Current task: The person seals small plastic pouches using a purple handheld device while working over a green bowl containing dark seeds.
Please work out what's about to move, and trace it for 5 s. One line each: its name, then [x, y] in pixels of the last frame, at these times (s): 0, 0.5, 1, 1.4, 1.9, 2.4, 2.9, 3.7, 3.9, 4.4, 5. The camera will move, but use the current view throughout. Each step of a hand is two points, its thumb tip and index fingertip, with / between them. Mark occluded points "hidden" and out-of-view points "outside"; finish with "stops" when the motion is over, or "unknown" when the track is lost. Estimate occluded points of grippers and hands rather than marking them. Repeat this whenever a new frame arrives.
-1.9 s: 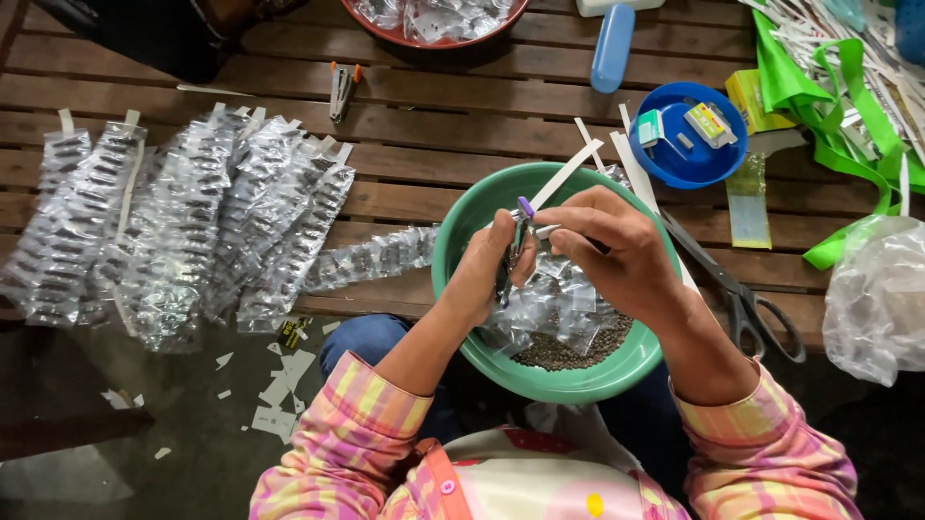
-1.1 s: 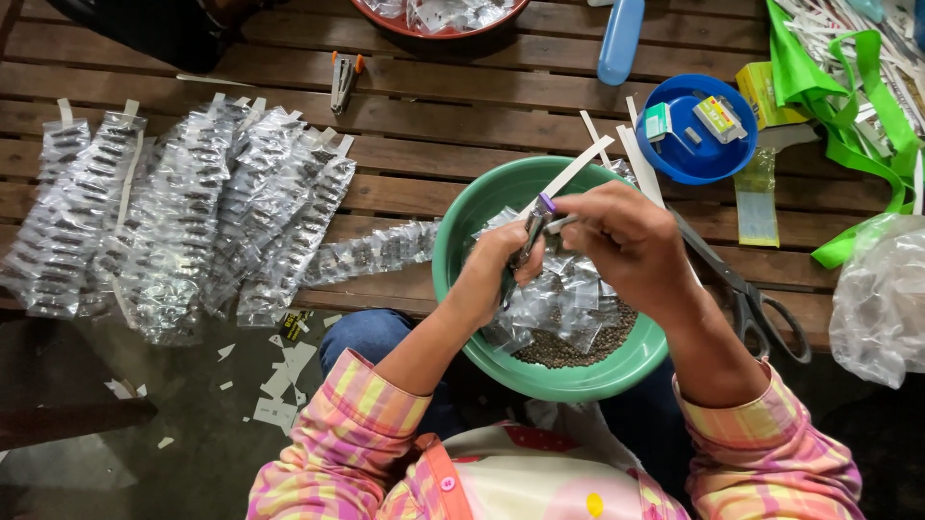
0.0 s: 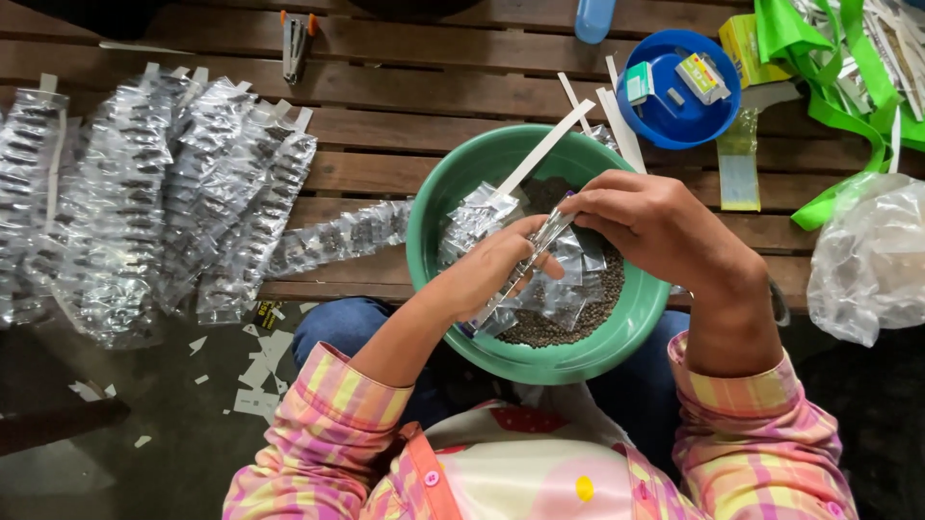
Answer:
metal stapler with purple tips: [523, 263] [524, 270] [531, 271] [540, 257] [545, 256] [539, 257] [545, 250] [591, 206] [579, 198] [570, 185] [564, 200]
left hand: [532, 249]/[560, 220] [533, 249]/[561, 221] [538, 254]/[567, 226] [532, 254]/[563, 219] [535, 254]/[563, 225] [537, 255]/[566, 258] [531, 249]/[552, 224] [606, 197]/[576, 177] [573, 193]/[564, 201] [563, 179]/[543, 217] [559, 206]/[544, 178]
right hand: [571, 214]/[566, 211] [562, 233]/[562, 238] [562, 234]/[577, 251] [579, 235]/[548, 212] [575, 206]/[570, 194] [545, 245]/[525, 224] [549, 235]/[516, 192] [636, 179]/[633, 184] [658, 151]/[661, 155] [591, 189]/[589, 162] [548, 211]/[553, 162]

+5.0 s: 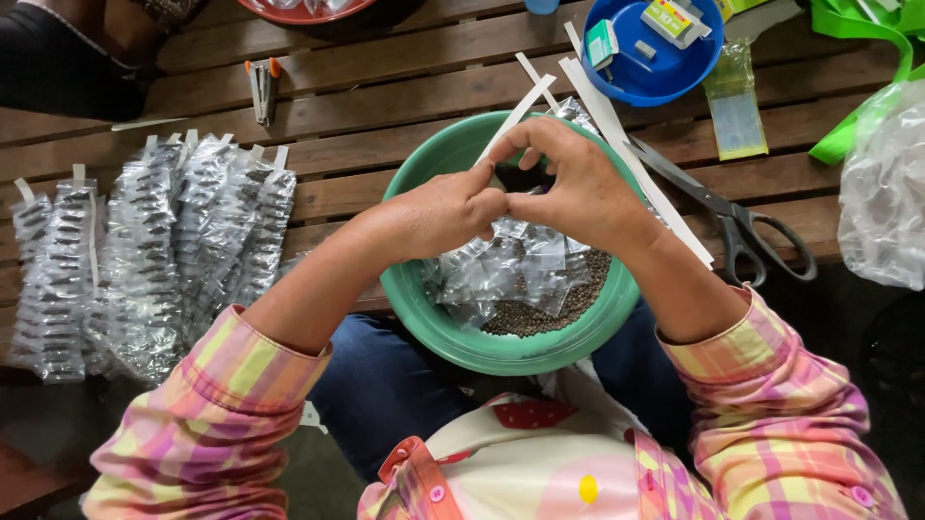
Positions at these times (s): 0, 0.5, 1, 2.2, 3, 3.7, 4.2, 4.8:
metal stapler with purple tips: [515, 194] hidden hidden [490, 206] [492, 197] [492, 202] [481, 252] [486, 256]
left hand: [502, 202]/[501, 172] [509, 202]/[485, 143] [497, 202]/[481, 141] [461, 214]/[482, 148] [475, 224]/[510, 198] [481, 210]/[495, 223] [482, 232]/[486, 199] [485, 234]/[482, 198]
right hand: [498, 208]/[491, 159] [494, 212]/[491, 130] [492, 199]/[481, 125] [517, 180]/[510, 111] [502, 187]/[504, 120] [490, 208]/[484, 120] [494, 241]/[463, 142] [525, 227]/[483, 134]

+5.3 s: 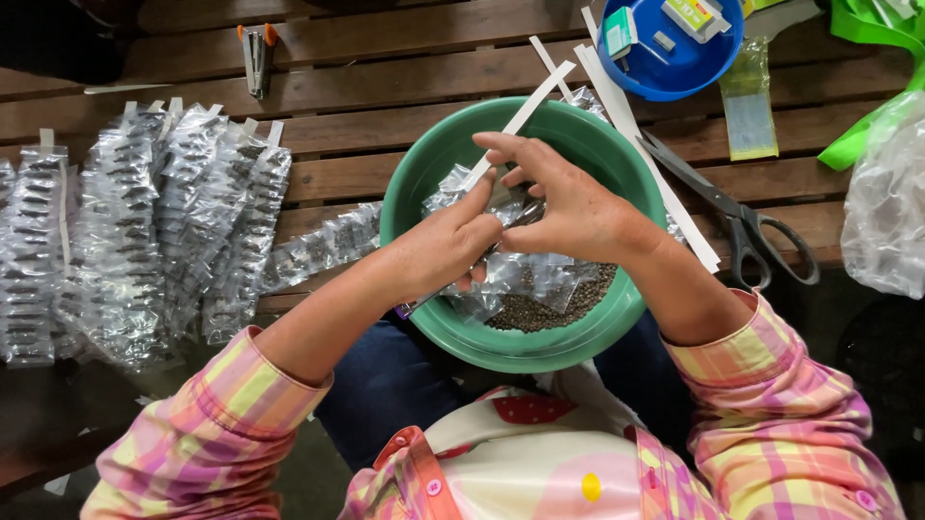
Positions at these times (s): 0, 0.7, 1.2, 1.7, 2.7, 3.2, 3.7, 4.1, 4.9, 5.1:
metal stapler with purple tips: [497, 240] [491, 249] [497, 244] [503, 238] [486, 231] [489, 228] [493, 223] [479, 216] [495, 215] [499, 227]
left hand: [503, 218]/[496, 170] [490, 229]/[489, 176] [499, 239]/[492, 184] [482, 241]/[486, 183] [472, 228]/[470, 165] [472, 232]/[470, 173] [467, 235]/[464, 179] [451, 238]/[452, 182] [462, 229]/[460, 171] [470, 241]/[470, 176]
right hand: [506, 246]/[478, 135] [521, 227]/[493, 113] [547, 208]/[501, 114] [530, 225]/[512, 204] [491, 207]/[489, 205] [501, 206]/[503, 210] [533, 219]/[533, 203] [578, 265]/[579, 259] [550, 169]/[553, 162] [530, 219]/[515, 204]

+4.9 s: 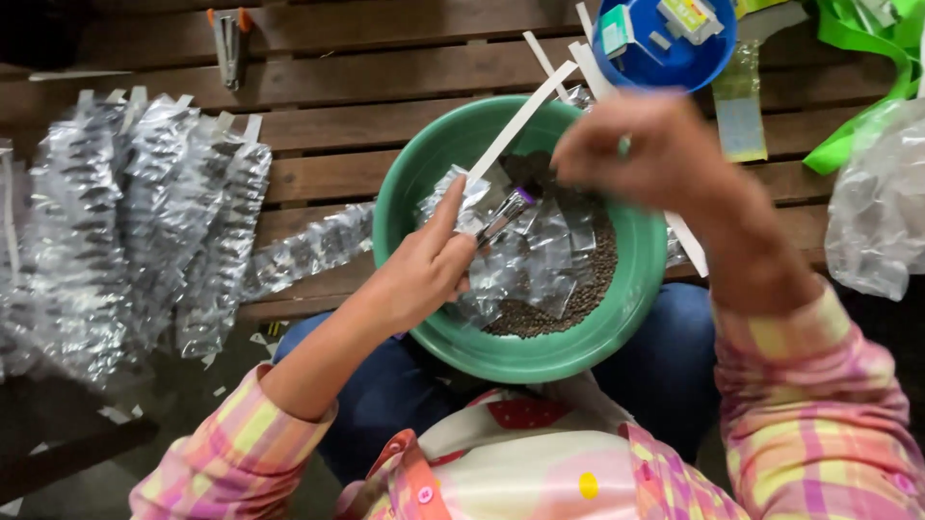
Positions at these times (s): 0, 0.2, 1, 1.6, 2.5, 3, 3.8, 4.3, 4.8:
metal stapler with purple tips: [499, 220] [503, 232] [504, 251] [515, 245] [513, 260] [519, 264] [517, 272] [501, 281] [510, 263]
left hand: [466, 236]/[460, 173] [475, 248]/[472, 178] [500, 266]/[496, 192] [497, 266]/[494, 193] [502, 271]/[500, 198] [497, 273]/[498, 201] [498, 279]/[501, 211] [486, 278]/[495, 207] [487, 275]/[489, 202]
right hand: [556, 172]/[559, 165] [535, 224]/[519, 209] [515, 235]/[516, 217] [570, 220]/[529, 249] [528, 242]/[525, 252] [535, 243]/[530, 249] [529, 262]/[513, 261] [510, 278]/[509, 286] [520, 255]/[509, 241]

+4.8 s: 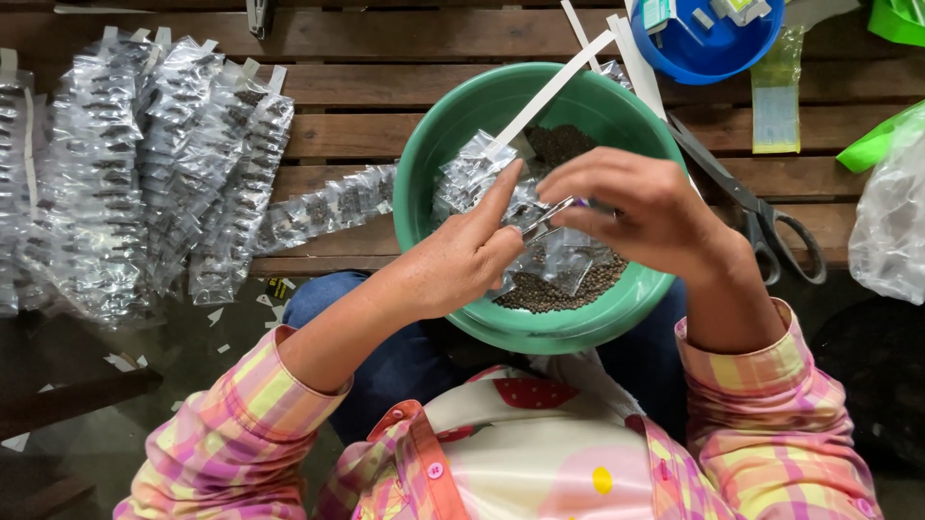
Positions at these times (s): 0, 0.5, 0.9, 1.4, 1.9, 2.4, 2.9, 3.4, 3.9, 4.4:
metal stapler with purple tips: [535, 225] [551, 221] [546, 213] [545, 177] [546, 167] [537, 167] [523, 202] [500, 134] [585, 159] [624, 107]
left hand: [511, 234]/[516, 165] [534, 230]/[516, 158] [521, 225]/[511, 166] [545, 195]/[521, 126] [536, 168]/[517, 98] [511, 193]/[521, 144] [524, 188]/[544, 182] [482, 126]/[486, 102] [557, 181]/[561, 159] [503, 155]/[523, 152]
right hand: [547, 217]/[537, 200] [577, 182]/[561, 172] [531, 220]/[528, 168] [571, 164]/[552, 153] [575, 174]/[558, 142] [549, 193]/[577, 83] [606, 131]/[597, 75] [526, 213]/[530, 150] [585, 188]/[546, 136] [651, 114]/[581, 94]

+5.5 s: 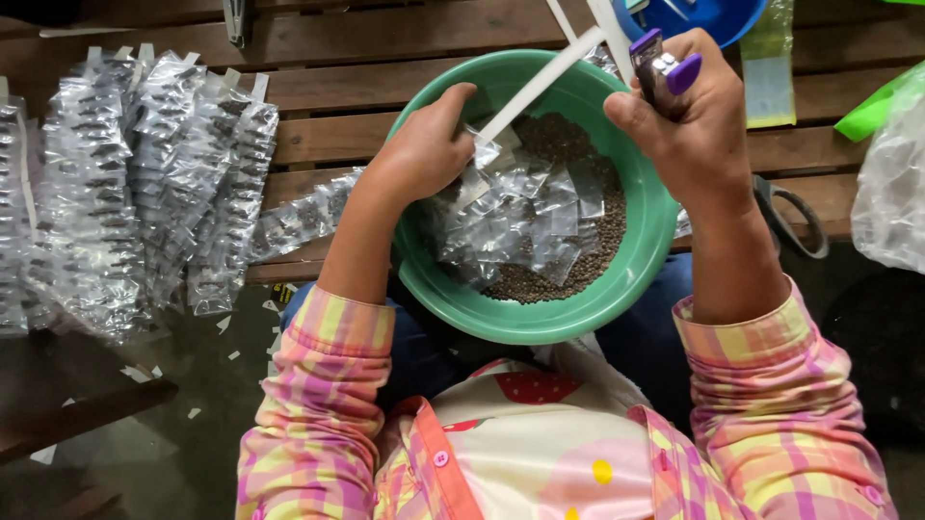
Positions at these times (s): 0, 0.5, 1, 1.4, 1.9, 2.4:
metal stapler with purple tips: [663, 75] [615, 88] [519, 125] [454, 180] [464, 173] [445, 205]
paper strip with stapled seed pouches: [481, 143] [393, 125] [345, 68] [304, 46] [310, 48] [319, 47]
left hand: [461, 136]/[472, 92] [359, 62]/[373, 52] [251, 31]/[228, 16] [240, 50]/[206, 17] [260, 44]/[231, 9] [270, 42]/outside
right hand: [609, 99]/[644, 85] [576, 111]/[595, 99] [512, 151]/[534, 148] [459, 206]/[468, 189] [461, 199]/[470, 182] [448, 224]/[451, 193]

